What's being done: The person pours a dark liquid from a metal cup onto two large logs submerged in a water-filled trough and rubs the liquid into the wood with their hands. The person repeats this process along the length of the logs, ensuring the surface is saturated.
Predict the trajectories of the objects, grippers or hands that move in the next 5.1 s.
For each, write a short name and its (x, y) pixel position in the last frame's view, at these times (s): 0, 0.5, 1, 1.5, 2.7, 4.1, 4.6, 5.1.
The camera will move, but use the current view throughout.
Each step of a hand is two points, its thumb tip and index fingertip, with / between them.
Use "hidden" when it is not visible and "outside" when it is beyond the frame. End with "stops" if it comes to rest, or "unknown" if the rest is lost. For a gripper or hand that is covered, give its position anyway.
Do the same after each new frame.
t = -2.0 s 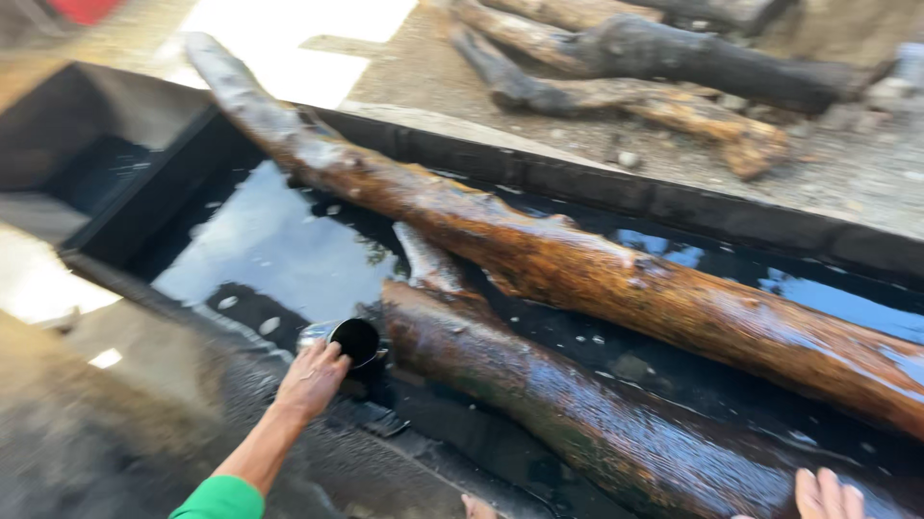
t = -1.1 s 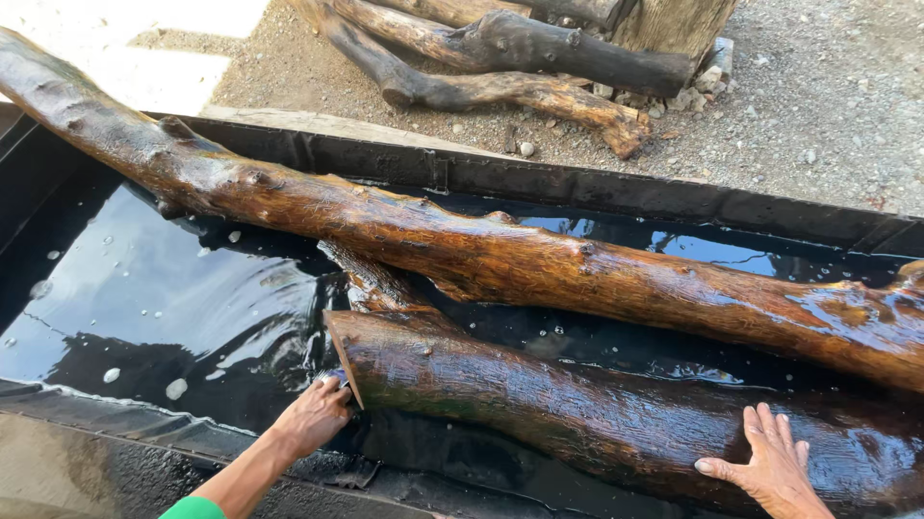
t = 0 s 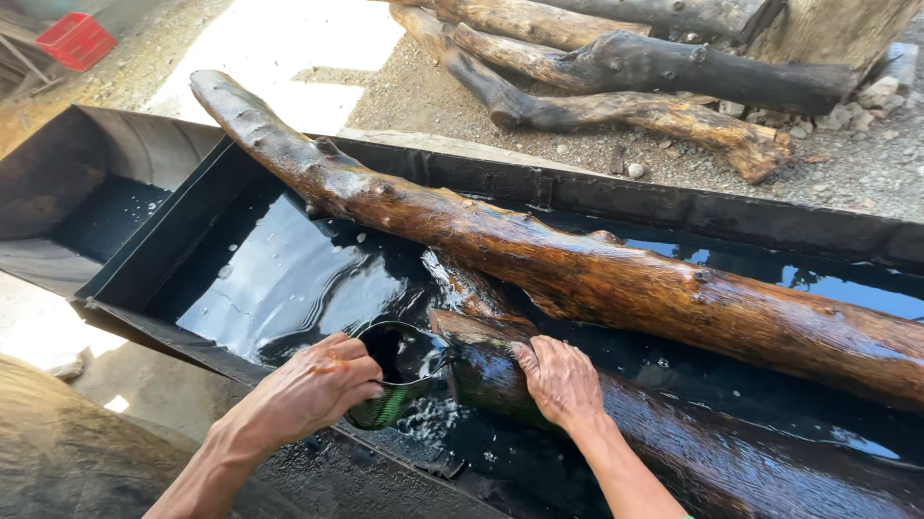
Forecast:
green metal can: (393, 373) (407, 385) (454, 425) (496, 441) (617, 479) (684, 509) outside outside
left hand: (379, 393)/(373, 383) (400, 406)/(385, 394) (453, 443)/(431, 433) (498, 456)/(468, 450) (619, 506)/(594, 486) outside outside outside
right hand: (519, 347)/(536, 338) (530, 354)/(534, 343) (556, 395)/(567, 358) (549, 420)/(574, 359) (647, 491)/(683, 410) (677, 510)/(705, 422) outside/(738, 439) outside/(776, 457)

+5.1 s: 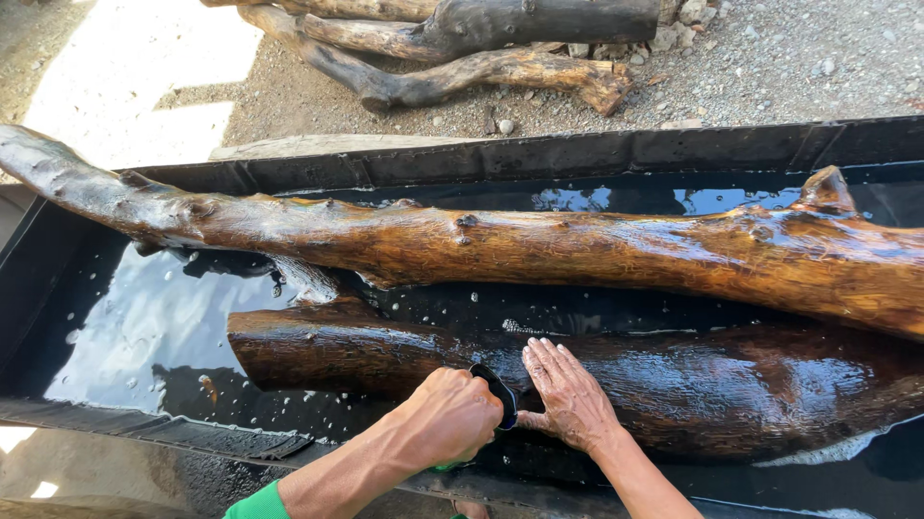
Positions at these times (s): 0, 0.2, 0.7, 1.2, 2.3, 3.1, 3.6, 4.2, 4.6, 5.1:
green metal can: (485, 407) (502, 407) (507, 402) (552, 390) (146, 351) (267, 376) (242, 384) (216, 393) (335, 394) (420, 422)
left hand: (481, 435)/(469, 424) (490, 431)/(486, 424) (548, 428)/(542, 425) (616, 429)/(614, 422) (108, 370)/(111, 371) (266, 358)/(272, 369) (229, 380)/(226, 375) (187, 427)/(180, 415) (317, 429)/(314, 411) (406, 454)/(393, 445)
right hand: (516, 421)/(526, 346) (528, 421)/(537, 348) (562, 423)/(571, 354) (603, 417)/(608, 352) (584, 419)/(602, 330) (603, 453)/(633, 347) (598, 451)/(631, 344) (594, 446)/(629, 349) (586, 445)/(624, 351) (581, 445)/(622, 349)

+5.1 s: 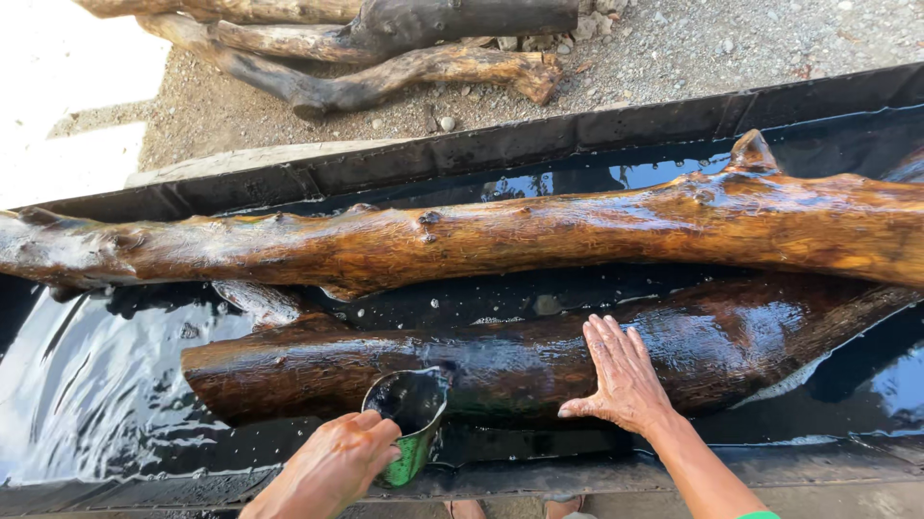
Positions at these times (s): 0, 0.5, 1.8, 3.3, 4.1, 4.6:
green metal can: (404, 422) (478, 423) (711, 387) (97, 391) (218, 410) (191, 401)
left hand: (394, 457)/(379, 450) (470, 455)/(456, 446) (723, 377)/(710, 368) (78, 431)/(56, 425) (221, 389)/(225, 403) (221, 393)/(213, 391)
right hand: (562, 415)/(587, 319) (573, 412)/(591, 325) (725, 360)/(754, 298) (568, 398)/(579, 340) (566, 432)/(586, 334) (563, 430)/(582, 334)

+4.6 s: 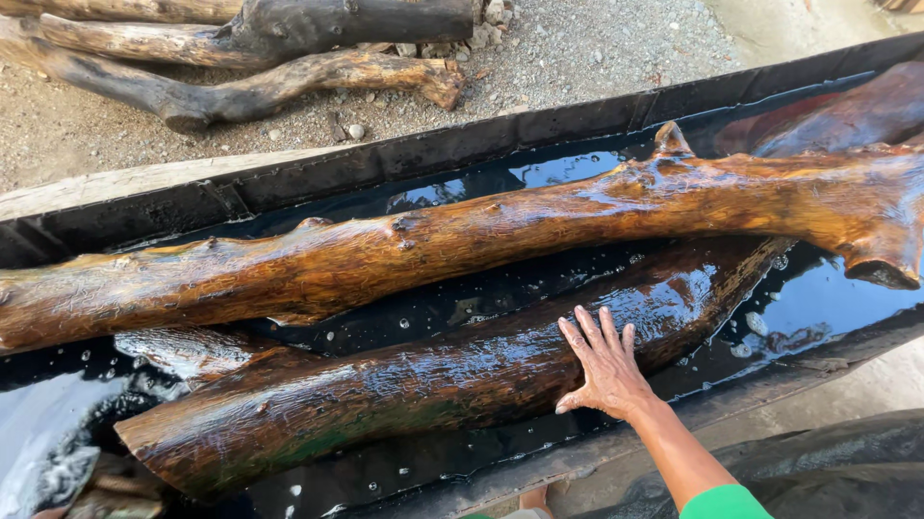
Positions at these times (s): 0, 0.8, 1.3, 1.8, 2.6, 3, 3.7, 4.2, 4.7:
green metal can: (113, 493) (303, 340) (560, 349) (701, 296) (515, 361) (487, 417) (430, 395) (24, 511) (180, 492)
left hand: (157, 471)/(140, 473) (296, 382)/(278, 364) (553, 373)/(546, 364) (714, 284)/(700, 278) (518, 382)/(500, 377) (495, 401)/(483, 399) (433, 406)/(407, 403) outside (151, 477)/(165, 483)
right hand: (560, 413)/(562, 318) (613, 351)/(653, 295) (626, 365)/(673, 315) (675, 324)/(725, 270) (576, 385)/(602, 318) (560, 395)/(589, 317) (569, 394)/(591, 314) (563, 380)/(585, 302) (568, 391)/(589, 304)

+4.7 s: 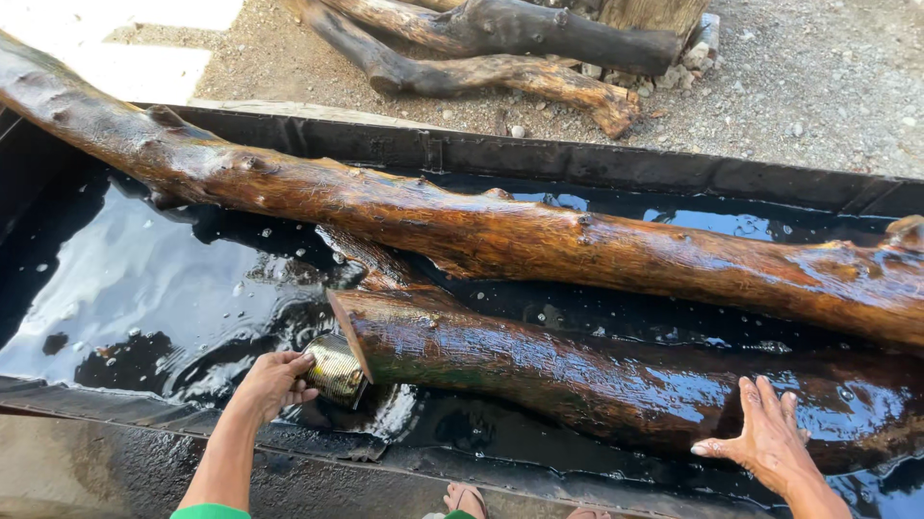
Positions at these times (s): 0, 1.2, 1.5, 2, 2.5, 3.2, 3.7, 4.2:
green metal can: (333, 369) (261, 371) (325, 389) (342, 396) (350, 399) (392, 404) (453, 411) (484, 413)
left hand: (320, 347)/(326, 357) (239, 394)/(220, 379) (299, 412)/(292, 389) (336, 406)/(323, 389) (352, 405)/(335, 391) (391, 408)/(370, 398) (458, 420)/(425, 412) (495, 422)/(462, 412)
right hand: (689, 449)/(743, 373) (543, 430)/(569, 338) (519, 411)/(538, 323) (519, 412)/(546, 327) (510, 409)/(550, 321) (510, 408)/(549, 327) stops

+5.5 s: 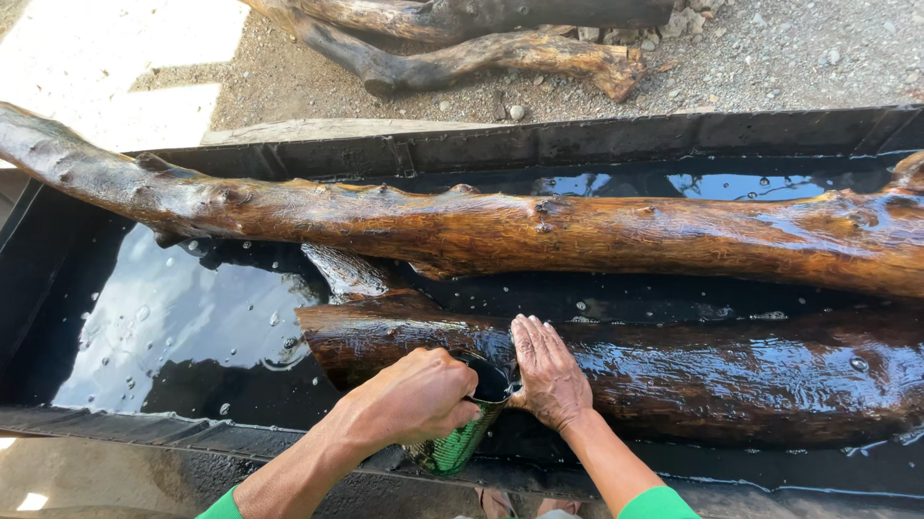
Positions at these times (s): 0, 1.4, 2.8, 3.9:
green metal can: (465, 414) (431, 408) (307, 363) (252, 360)
left hand: (472, 414)/(456, 407) (450, 381)/(425, 380) (287, 349)/(298, 364) (238, 360)/(231, 352)
right hand: (498, 402)/(517, 319) (484, 406)/(518, 318) (517, 333)/(554, 301) (532, 333)/(550, 316)

